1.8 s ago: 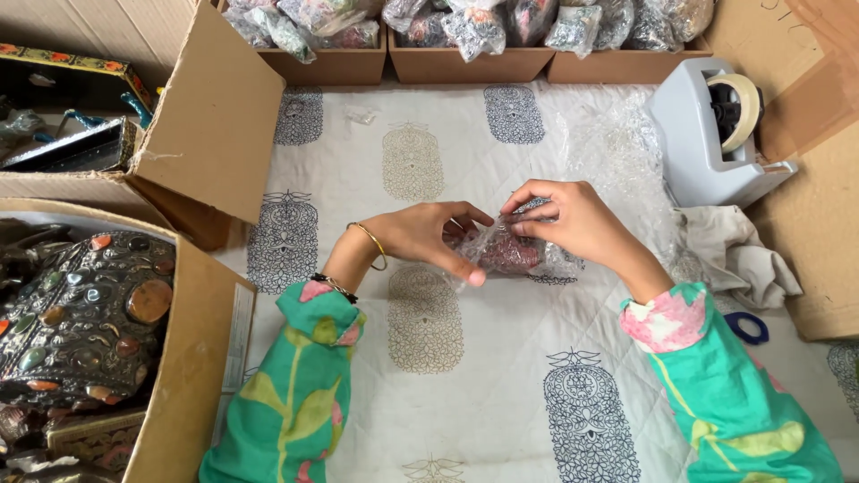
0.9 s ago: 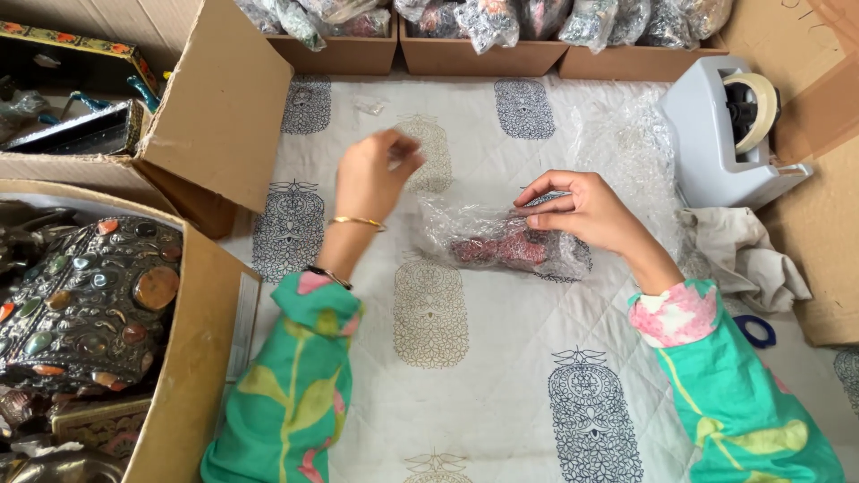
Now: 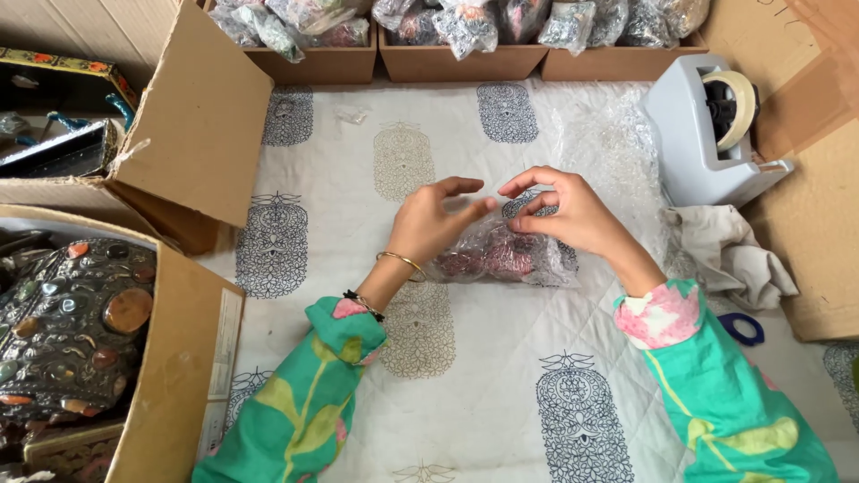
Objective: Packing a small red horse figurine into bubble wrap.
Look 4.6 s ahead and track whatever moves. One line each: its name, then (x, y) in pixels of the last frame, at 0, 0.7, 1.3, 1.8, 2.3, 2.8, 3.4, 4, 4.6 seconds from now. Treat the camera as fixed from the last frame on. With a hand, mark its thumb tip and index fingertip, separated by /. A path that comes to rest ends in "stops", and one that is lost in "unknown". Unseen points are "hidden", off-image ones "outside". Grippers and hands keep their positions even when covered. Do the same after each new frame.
red horse figurine in bubble wrap: (497, 252) (495, 240) (492, 234) (491, 231) (492, 235) (496, 231) (502, 220) (501, 222) (509, 223)
left hand: (490, 200)/(478, 192) (502, 204)/(496, 198) (451, 207)/(444, 169) (413, 183)/(414, 162) (510, 243)/(500, 197) (495, 218)/(490, 199) stops
right hand: (517, 224)/(506, 193) (519, 226)/(517, 192) (527, 215)/(532, 208) (536, 208)/(539, 204) (512, 220)/(514, 211) (538, 209)/(527, 187) (534, 214)/(532, 205) outside (766, 152)/(777, 148)

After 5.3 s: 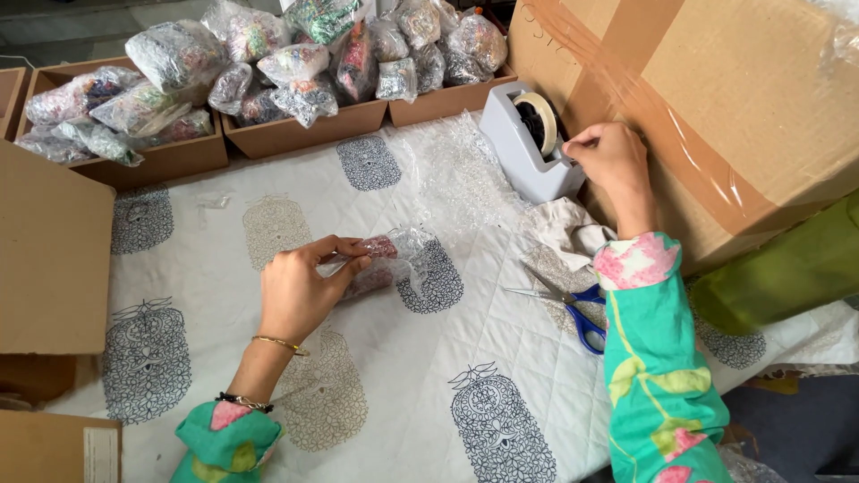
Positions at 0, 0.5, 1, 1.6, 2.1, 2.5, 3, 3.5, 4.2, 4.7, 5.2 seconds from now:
red horse figurine in bubble wrap: (378, 264) (375, 263) (375, 264) (376, 263) (372, 263) (367, 267) (349, 278) (352, 276) (360, 268) stops
spare bubble wrap sheet: (454, 174) (454, 174) (454, 174) (454, 174) (454, 174) (454, 174) (454, 174) (454, 174) (408, 159) (430, 162) (430, 162)
piece of clear tape: hidden hidden (577, 158) (581, 161) (584, 162) (391, 239) (342, 260) hidden hidden hidden hidden
right hand: (567, 148)/(574, 148) (568, 142)/(577, 144) (582, 149)/(599, 126) (588, 166)/(594, 160) (592, 187)/(595, 173) (397, 247)/(398, 229) (372, 266)/(356, 258) (373, 259)/(358, 252) (390, 222)/(393, 201) (384, 290)/(369, 274) (404, 270)/(375, 237)

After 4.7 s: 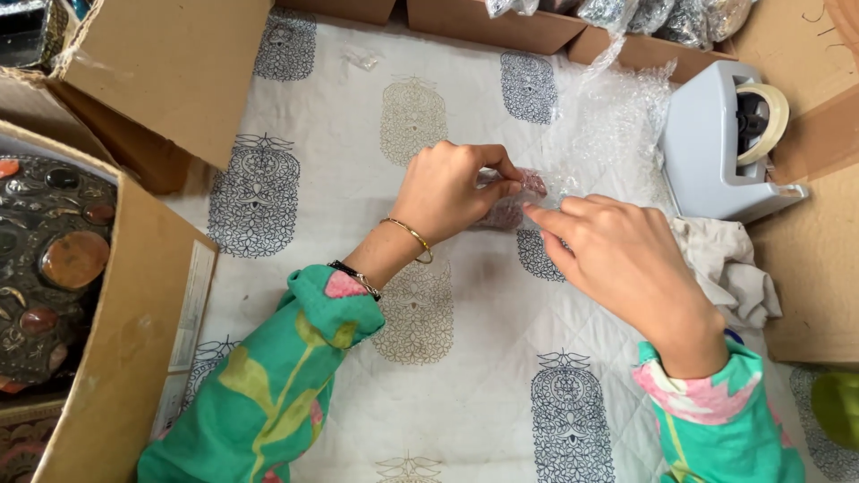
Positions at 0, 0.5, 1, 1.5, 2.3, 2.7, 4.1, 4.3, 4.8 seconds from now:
red horse figurine in bubble wrap: (518, 200) (519, 200) (523, 206) (526, 205) (531, 175) (501, 165) (502, 179) (505, 179) (509, 176)
left hand: (515, 185)/(511, 177) (518, 184)/(511, 177) (520, 188)/(516, 178) (520, 187)/(516, 175) (436, 53)/(437, 41) (489, 121)/(483, 122) (487, 81)/(483, 64) (527, 152)/(526, 115) (534, 127)/(541, 110)
right hand: (548, 234)/(535, 210) (574, 223)/(558, 172) (535, 184)/(533, 171) (530, 184)/(523, 165) (558, 156)/(545, 146) (550, 157)/(537, 154) (536, 169)/(541, 152) (534, 169)/(536, 151) (540, 165)/(541, 145)

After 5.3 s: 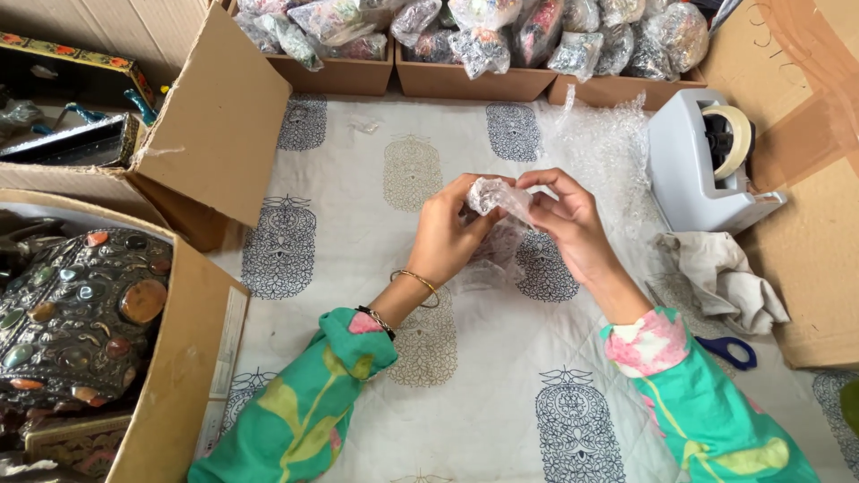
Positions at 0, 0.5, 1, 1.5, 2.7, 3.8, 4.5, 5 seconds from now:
red horse figurine in bubble wrap: (497, 225) (500, 229) (493, 231) (494, 234) (491, 229) (479, 230) (473, 222) (516, 209)
left hand: (503, 212)/(504, 183) (532, 251)/(513, 180) (489, 218)/(471, 186) (491, 224)/(473, 187) (468, 192)/(467, 168) (473, 169)/(466, 181) (481, 178)/(452, 170) (505, 202)/(473, 133)
right hand: (527, 206)/(524, 185) (530, 215)/(527, 206) (514, 221)/(513, 220) (503, 223)/(510, 195) (510, 211)/(520, 203) (493, 228)/(500, 211) (469, 246)/(507, 207) (530, 204)/(539, 170)

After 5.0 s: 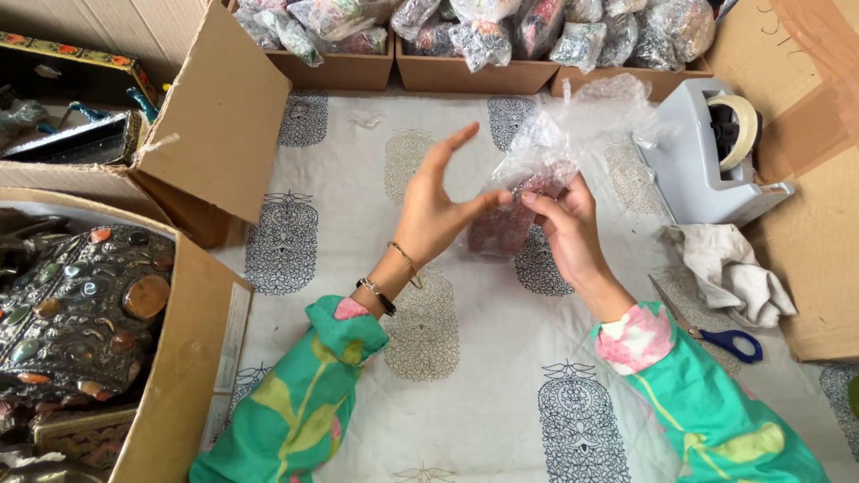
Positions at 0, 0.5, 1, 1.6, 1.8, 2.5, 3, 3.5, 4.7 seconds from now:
red horse figurine in bubble wrap: (517, 201) (506, 208) (489, 215) (500, 221) (503, 225) (511, 211) (492, 229) (494, 222) (496, 231)
left hand: (504, 194)/(471, 125) (504, 197)/(498, 181) (488, 176)/(484, 166) (507, 210)/(510, 171) (490, 214)/(517, 192) (530, 258)/(513, 193) (507, 203)/(516, 175) (508, 205)/(512, 174) (516, 216)/(516, 187)
right hand: (530, 196)/(540, 162) (514, 202)/(537, 166) (506, 214)/(501, 199) (518, 206)/(533, 183) (518, 211)/(538, 184) (526, 195)/(525, 174) (529, 195)/(545, 162) (523, 200)/(527, 183) (529, 205)/(521, 182)

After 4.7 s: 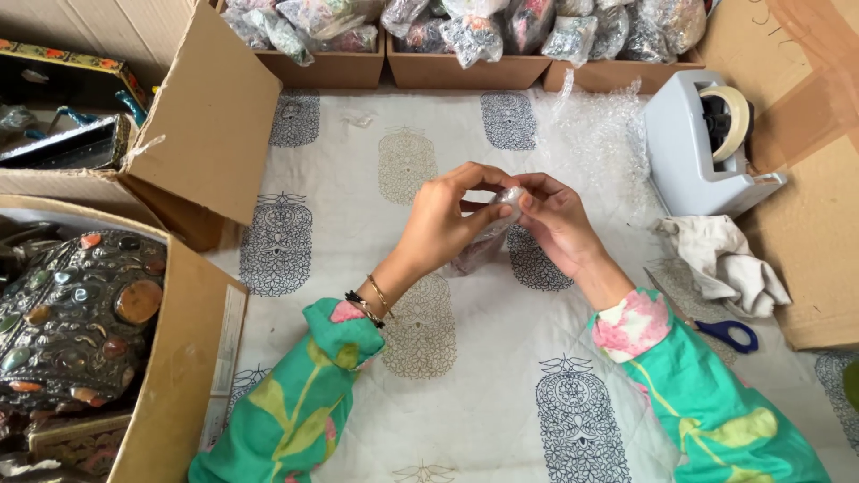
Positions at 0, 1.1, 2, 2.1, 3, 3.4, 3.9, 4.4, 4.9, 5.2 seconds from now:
piece of clear tape: hidden hidden hidden hidden (766, 188) (769, 198) (610, 210) (522, 207) stops
left hand: (510, 210)/(511, 181) (515, 215)/(500, 189) (511, 228)/(501, 203) (514, 228)/(501, 204) (512, 229)/(498, 205) (515, 229)/(500, 203) (508, 221)/(496, 197) (507, 224)/(495, 196) (509, 229)/(495, 199) (506, 234)/(499, 207)
right hand: (523, 199)/(516, 175) (690, 106)/(700, 94) (751, 151)/(757, 157) (763, 151)/(764, 151) (771, 209)/(785, 194) (781, 217)/(793, 203) (615, 223)/(622, 193) (522, 219)/(537, 201) (515, 217)/(538, 201) (514, 219)/(535, 194)

